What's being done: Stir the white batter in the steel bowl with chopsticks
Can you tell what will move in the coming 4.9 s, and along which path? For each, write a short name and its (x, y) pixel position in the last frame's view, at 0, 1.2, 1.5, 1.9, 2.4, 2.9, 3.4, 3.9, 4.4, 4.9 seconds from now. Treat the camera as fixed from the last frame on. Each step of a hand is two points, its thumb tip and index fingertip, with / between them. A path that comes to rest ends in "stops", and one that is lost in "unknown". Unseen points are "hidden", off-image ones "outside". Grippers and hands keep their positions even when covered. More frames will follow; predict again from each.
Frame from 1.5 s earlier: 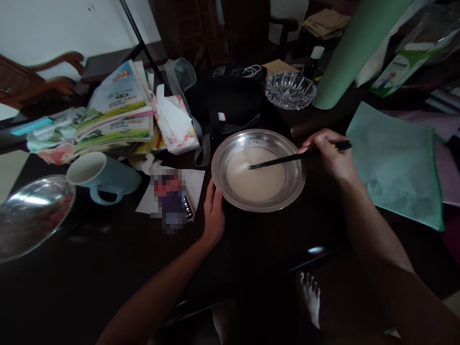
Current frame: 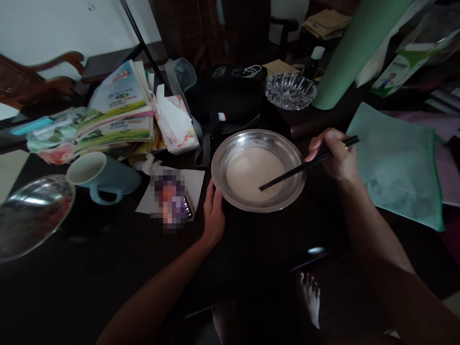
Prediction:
pair of black chopsticks: (309, 164) (319, 157) (296, 159) (296, 160) (298, 157) (306, 154) (315, 156) (315, 160) (303, 163) (300, 164)
right hand: (324, 132)/(311, 148) (342, 124)/(326, 143) (315, 137)/(304, 149) (314, 137)/(304, 149) (315, 136)/(306, 148) (323, 131)/(311, 145) (331, 127)/(317, 143) (331, 129)/(316, 144) (320, 135)/(309, 148) (316, 138)/(306, 150)

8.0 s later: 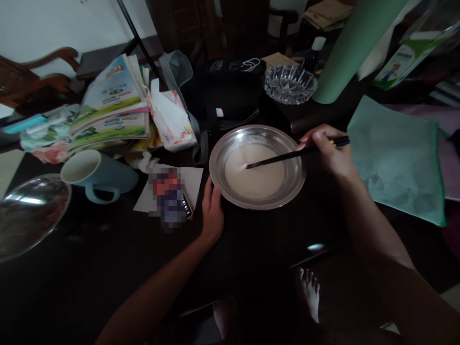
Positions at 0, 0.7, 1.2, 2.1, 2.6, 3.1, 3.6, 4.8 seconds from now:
pair of black chopsticks: (298, 153) (301, 159) (294, 155) (299, 152) (314, 150) (318, 152) (316, 156) (314, 150)
right hand: (315, 131)/(305, 141) (319, 128)/(307, 142) (312, 133)/(302, 143) (317, 129)/(304, 139) (329, 122)/(315, 137) (333, 121)/(318, 138) (330, 124)/(315, 141) (328, 123)/(315, 139)

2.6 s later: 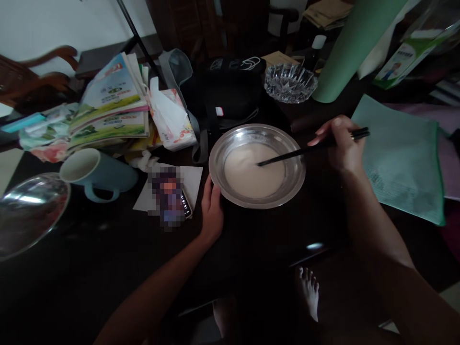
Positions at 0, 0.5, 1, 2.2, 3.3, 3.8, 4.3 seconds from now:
pair of black chopsticks: (313, 149) (317, 151) (315, 155) (313, 149) (295, 157) (299, 150) (309, 149)
right hand: (329, 121)/(315, 135) (332, 120)/(318, 136) (329, 122)/(315, 140) (327, 122)/(314, 138) (311, 133)/(302, 143) (314, 130)/(306, 142) (324, 123)/(313, 139)

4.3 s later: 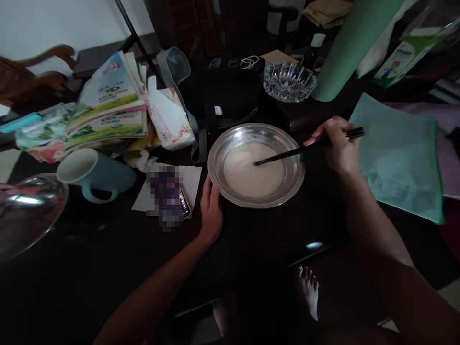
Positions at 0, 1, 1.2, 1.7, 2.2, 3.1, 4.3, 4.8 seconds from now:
pair of black chopsticks: (308, 148) (305, 155) (298, 148) (310, 148) (316, 150) (315, 149) (301, 147) (315, 149)
right hand: (323, 122)/(312, 138) (319, 125)/(308, 140) (313, 127)/(304, 140) (323, 122)/(312, 137) (330, 118)/(316, 135) (330, 118)/(316, 136) (316, 126)/(305, 140) (333, 117)/(318, 135)

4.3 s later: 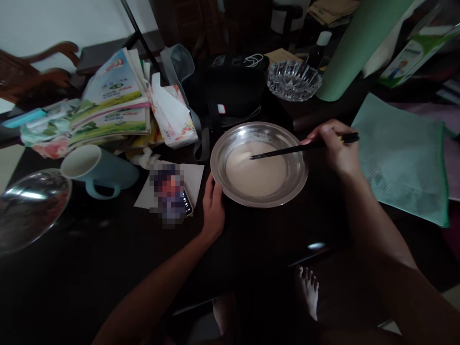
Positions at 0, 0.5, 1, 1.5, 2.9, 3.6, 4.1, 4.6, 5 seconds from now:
pair of black chopsticks: (305, 147) (319, 149) (315, 153) (307, 156) (297, 156) (315, 152) (307, 157) (299, 156) (302, 156)
right hand: (321, 126)/(310, 139) (339, 117)/(323, 135) (332, 121)/(318, 138) (322, 126)/(311, 141) (314, 131)/(306, 142) (330, 121)/(318, 138) (323, 125)/(312, 141) (316, 129)/(306, 144) (319, 128)/(309, 143)

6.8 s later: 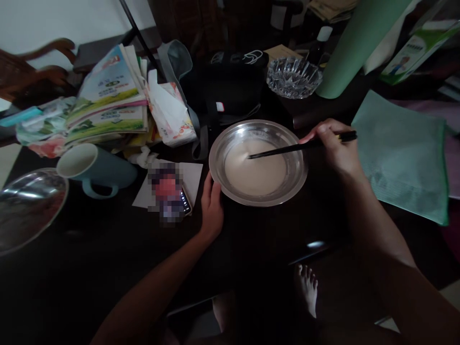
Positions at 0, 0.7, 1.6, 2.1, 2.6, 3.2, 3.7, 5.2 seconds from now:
pair of black chopsticks: (303, 146) (300, 156) (298, 152) (309, 145) (319, 146) (298, 154) (302, 147) (301, 154)
right hand: (318, 125)/(308, 139) (316, 129)/(307, 142) (316, 128)/(306, 139) (324, 121)/(314, 135) (335, 115)/(321, 133) (316, 126)/(307, 141) (319, 124)/(309, 137) (321, 124)/(309, 139)

